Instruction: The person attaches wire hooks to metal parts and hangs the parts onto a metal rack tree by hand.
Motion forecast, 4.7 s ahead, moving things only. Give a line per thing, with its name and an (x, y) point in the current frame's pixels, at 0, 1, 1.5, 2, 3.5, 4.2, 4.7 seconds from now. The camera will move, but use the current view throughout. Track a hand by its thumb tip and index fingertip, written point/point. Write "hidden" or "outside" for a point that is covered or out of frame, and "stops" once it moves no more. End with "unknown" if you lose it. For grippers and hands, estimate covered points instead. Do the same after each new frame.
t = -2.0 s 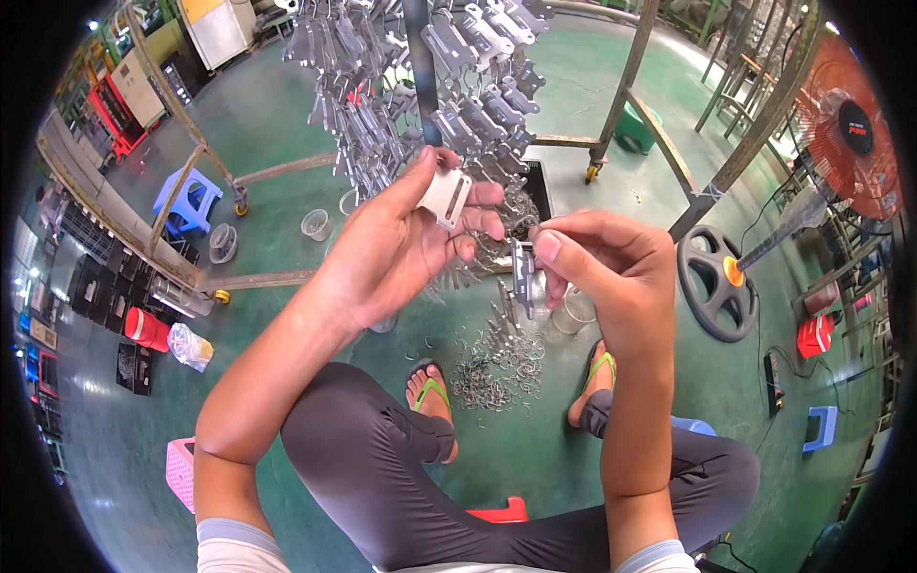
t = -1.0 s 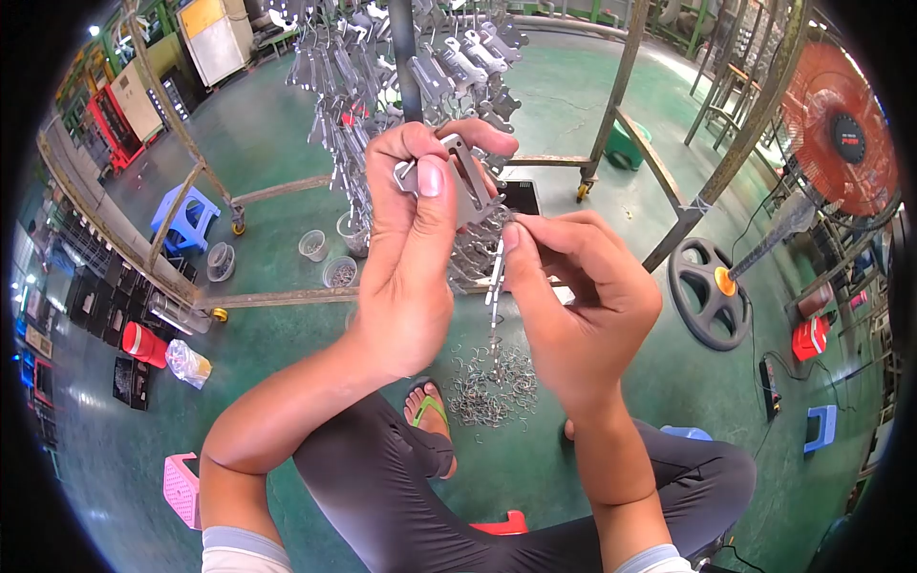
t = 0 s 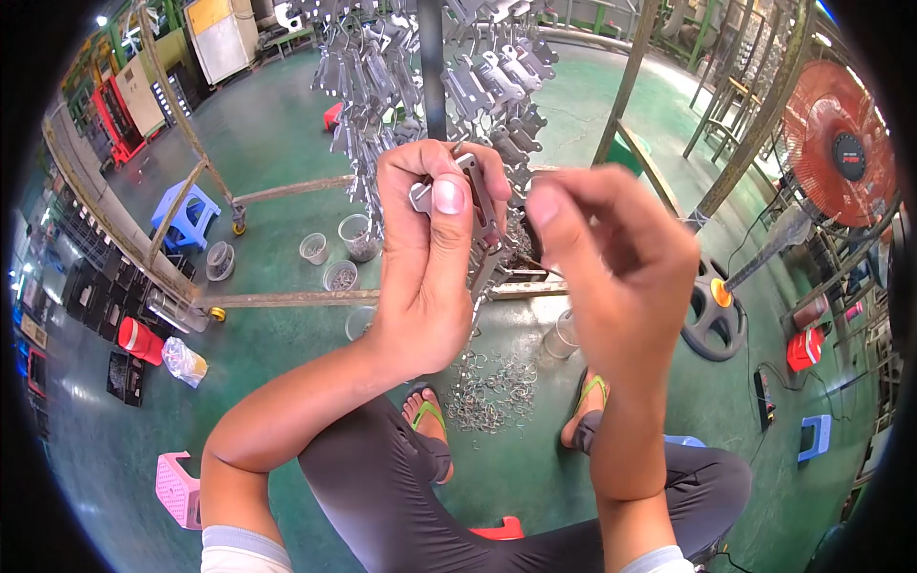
slotted metal plate: (473, 201) (473, 209) (472, 206) (467, 196) outside (585, 1) (558, 19)
chain of hooked metal plates: (477, 294) (464, 345) (468, 349) (459, 361) (468, 150) (529, 274) (465, 250)
left hand: (451, 178)/(463, 165) (481, 184)/(424, 96) (501, 199)/(422, 98) (509, 192)/(467, 107) outside outside/(540, 21) (513, 28)/(517, 40)
right hand: (531, 207)/(538, 183) (459, 149)/(467, 157) (474, 177)/(465, 169) (494, 130)/(477, 116) outside outside outside

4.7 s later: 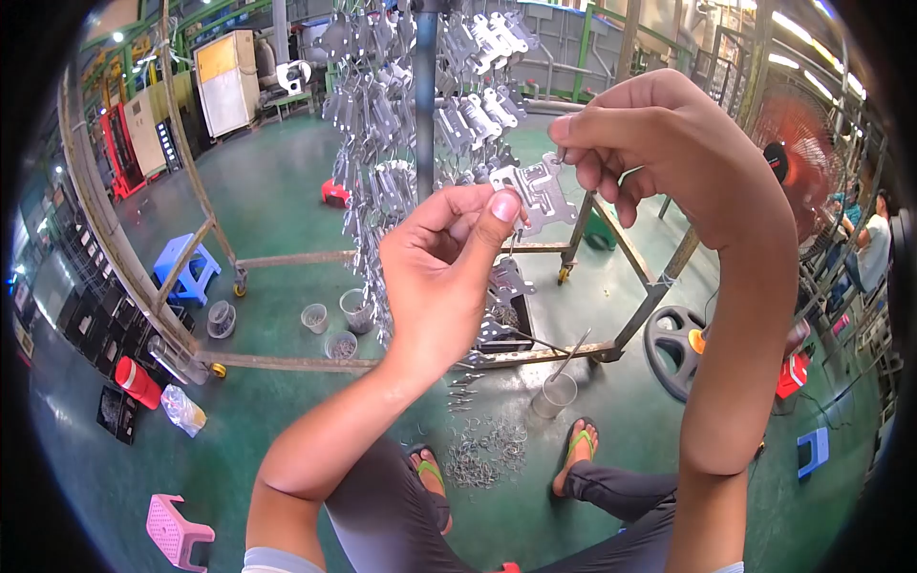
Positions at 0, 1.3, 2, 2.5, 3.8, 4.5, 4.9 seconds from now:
slotted metal plate: (536, 196) (529, 210) (515, 192) (500, 109) (449, 28) stops
chain of hooked metal plates: (484, 332) (483, 340) (488, 335) (474, 289) (435, 196) (453, 198) (448, 197)
wire hook: (560, 155) (553, 126) (528, 104) (509, 21) hidden hidden hidden
left hand: (510, 201)/(511, 197) (499, 207)/(520, 207) (486, 188)/(504, 193) (461, 123)/(486, 129) outside outside outside
right hand: (561, 125)/(586, 164) (566, 142)/(549, 138) (542, 116)/(525, 109) (523, 27)/(511, 31) outside outside outside

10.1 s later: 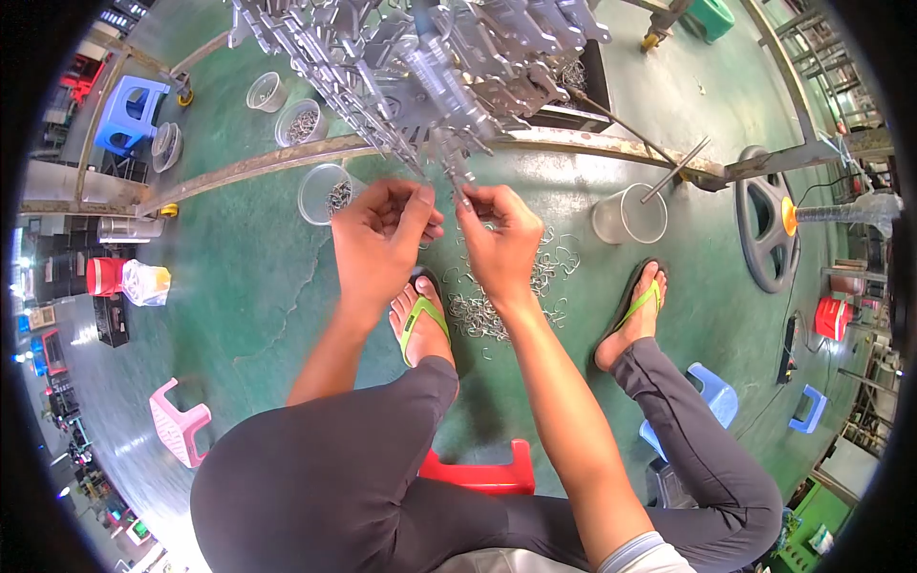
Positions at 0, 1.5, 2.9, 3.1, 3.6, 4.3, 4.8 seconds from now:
left hand: (430, 195)/(428, 197) (452, 182)/(452, 177) (441, 181)/(454, 172) (439, 181)/(453, 174) (426, 177)/(447, 168) (425, 175)/(450, 175) (418, 179)/(446, 166)
right hand: (465, 200)/(470, 190) (452, 160)/(467, 169) (484, 189)/(494, 181) (481, 194)/(500, 183) (492, 189)/(503, 179) (488, 187)/(504, 189) (520, 188)/(540, 176)

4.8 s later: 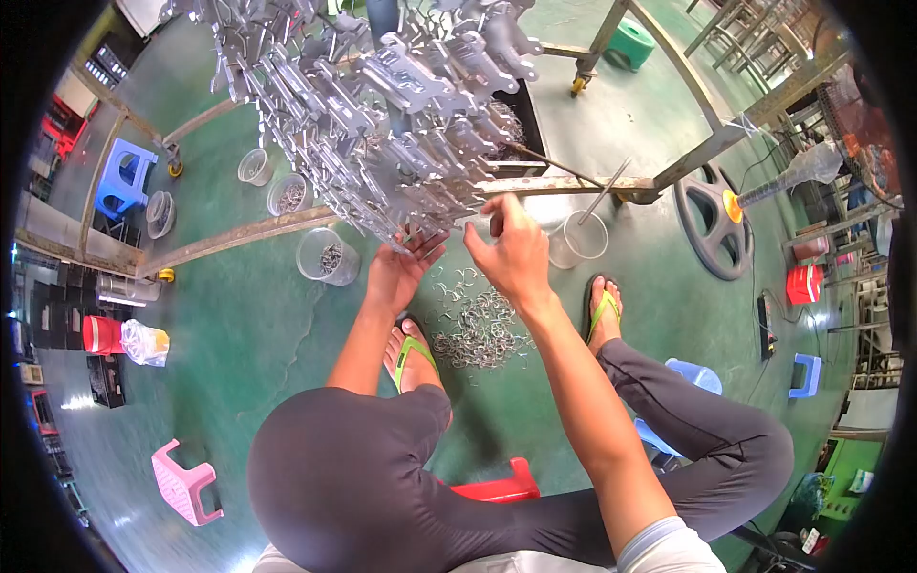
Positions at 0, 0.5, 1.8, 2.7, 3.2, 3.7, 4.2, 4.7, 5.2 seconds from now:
chain of hooked metal plates: hidden hidden hidden hidden (455, 192) (445, 201) (456, 223) (430, 230) (439, 237)
left hand: (397, 232)/(417, 220) (398, 230)/(430, 217) (404, 228)/(432, 221) (406, 226)/(432, 213) (404, 228)/(422, 220) (401, 230)/(423, 221) (451, 293)/(445, 262) (453, 285)/(453, 264) (455, 292)/(457, 273)
right hand: (473, 224)/(486, 213) (467, 220)/(472, 191) (472, 239)/(474, 227) (477, 226)/(481, 210) (468, 230)/(471, 223) (468, 237)/(479, 234) (470, 289)/(481, 279) (492, 274)/(485, 265) (526, 261)/(519, 251)

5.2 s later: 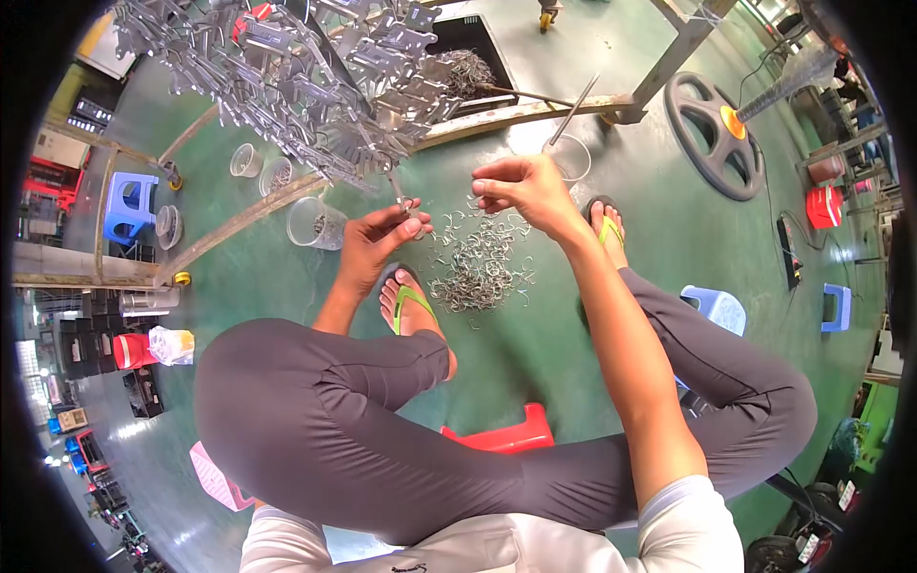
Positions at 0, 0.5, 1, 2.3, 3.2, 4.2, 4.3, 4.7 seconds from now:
chain of hooked metal plates: (390, 175) (390, 170) (375, 143) (293, 79) outside (264, 171) (237, 207) hidden
left hand: (413, 224)/(416, 207) (416, 232)/(423, 219) (412, 239)/(414, 209) outside/(231, 14) unknown
right hand: (479, 182)/(476, 175) (447, 160)/(443, 152) (394, 175)/(396, 166) unknown

